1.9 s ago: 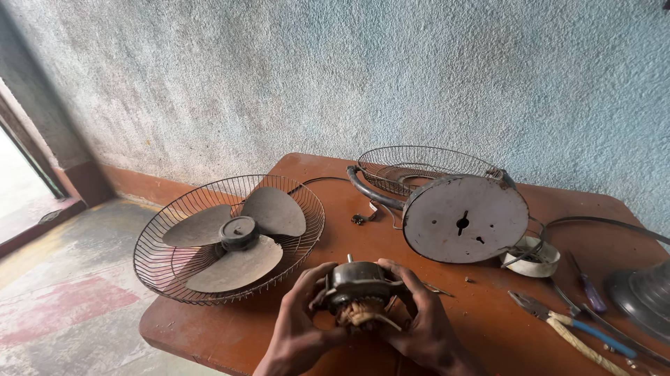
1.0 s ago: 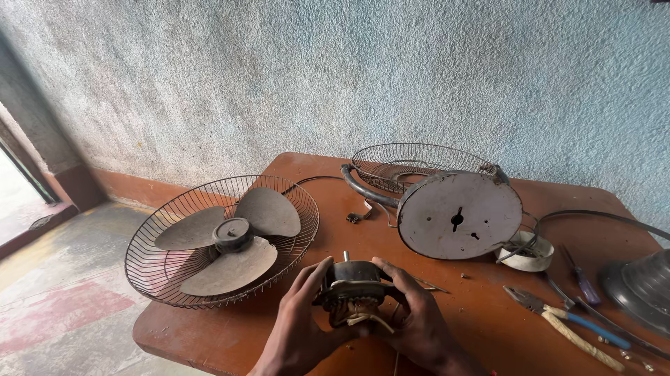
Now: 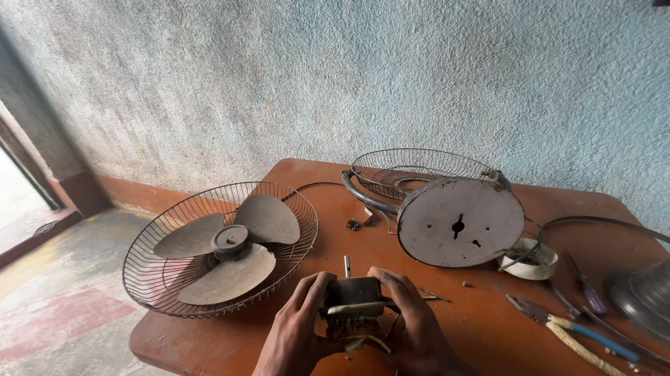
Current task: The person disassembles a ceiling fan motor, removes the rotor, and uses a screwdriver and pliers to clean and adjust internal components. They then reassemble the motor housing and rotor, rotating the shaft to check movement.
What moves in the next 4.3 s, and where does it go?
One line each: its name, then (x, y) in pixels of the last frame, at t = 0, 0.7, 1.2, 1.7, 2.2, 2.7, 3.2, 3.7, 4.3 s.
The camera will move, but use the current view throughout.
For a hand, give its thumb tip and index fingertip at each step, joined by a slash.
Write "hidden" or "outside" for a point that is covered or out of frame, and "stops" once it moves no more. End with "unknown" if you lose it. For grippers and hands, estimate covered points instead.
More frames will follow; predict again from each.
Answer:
grey metal fan motor with copper windings: (354, 303) (370, 291) (346, 289) (352, 299) (352, 299) (350, 299) (351, 302) (347, 303) (347, 297)
left hand: (351, 340)/(330, 273) (365, 360)/(359, 284) (349, 310)/(342, 274) (352, 334)/(354, 273) (352, 333)/(349, 277) (337, 298)/(342, 282) (341, 298)/(344, 286) (312, 284)/(342, 295) (313, 284)/(326, 279)
right hand: (362, 327)/(376, 266) (368, 327)/(406, 270) (376, 331)/(384, 284) (364, 324)/(373, 263) (363, 307)/(372, 278) (353, 319)/(353, 266) (352, 301)/(363, 275) (347, 341)/(348, 268) (352, 293)/(355, 286)

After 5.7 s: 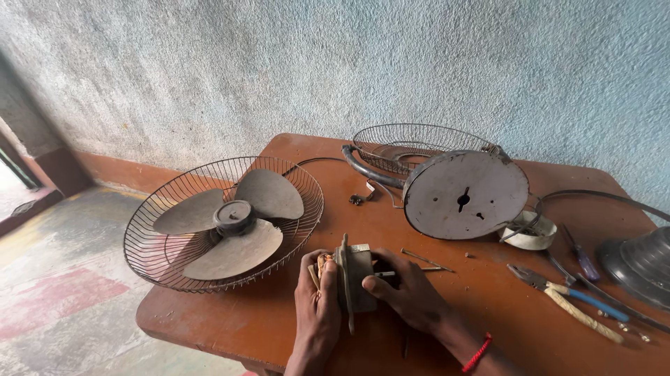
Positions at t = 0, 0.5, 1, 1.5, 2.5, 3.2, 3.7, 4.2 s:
grey metal fan motor with copper windings: (352, 279) (351, 276) (366, 270) (375, 267) (368, 264) (365, 262) (358, 264) (368, 262)
left hand: (328, 261)/(332, 257) (326, 262)/(331, 255) (320, 261)/(342, 248) (340, 267)/(353, 250) (332, 262)/(341, 259) (383, 294)/(348, 246) (374, 292)/(339, 248) (372, 301)/(357, 251)
right hand: (363, 281)/(358, 260) (355, 296)/(357, 241) (381, 272)/(373, 237) (395, 255)/(378, 230) (393, 269)/(382, 232) (383, 263)/(381, 234) (369, 289)/(372, 243) (380, 273)/(389, 228)

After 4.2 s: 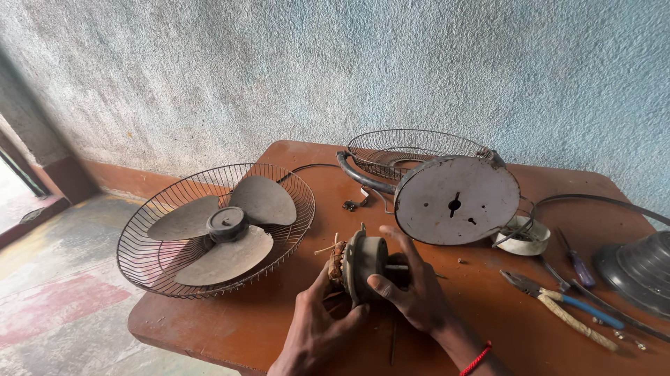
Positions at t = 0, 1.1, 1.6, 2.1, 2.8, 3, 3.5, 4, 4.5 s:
left hand: (363, 307)/(350, 257) (356, 289)/(344, 262) (369, 298)/(348, 254) (372, 308)/(357, 267) (368, 304)/(349, 252) (359, 288)/(342, 254) (350, 285)/(343, 263) (343, 286)/(343, 281) (348, 298)/(343, 272)
right hand: (371, 278)/(382, 234) (363, 288)/(374, 228) (369, 298)/(374, 235) (377, 295)/(382, 240) (392, 254)/(401, 269) (382, 261)/(386, 254) (366, 282)/(377, 230) (365, 293)/(374, 232) (364, 300)/(373, 237)

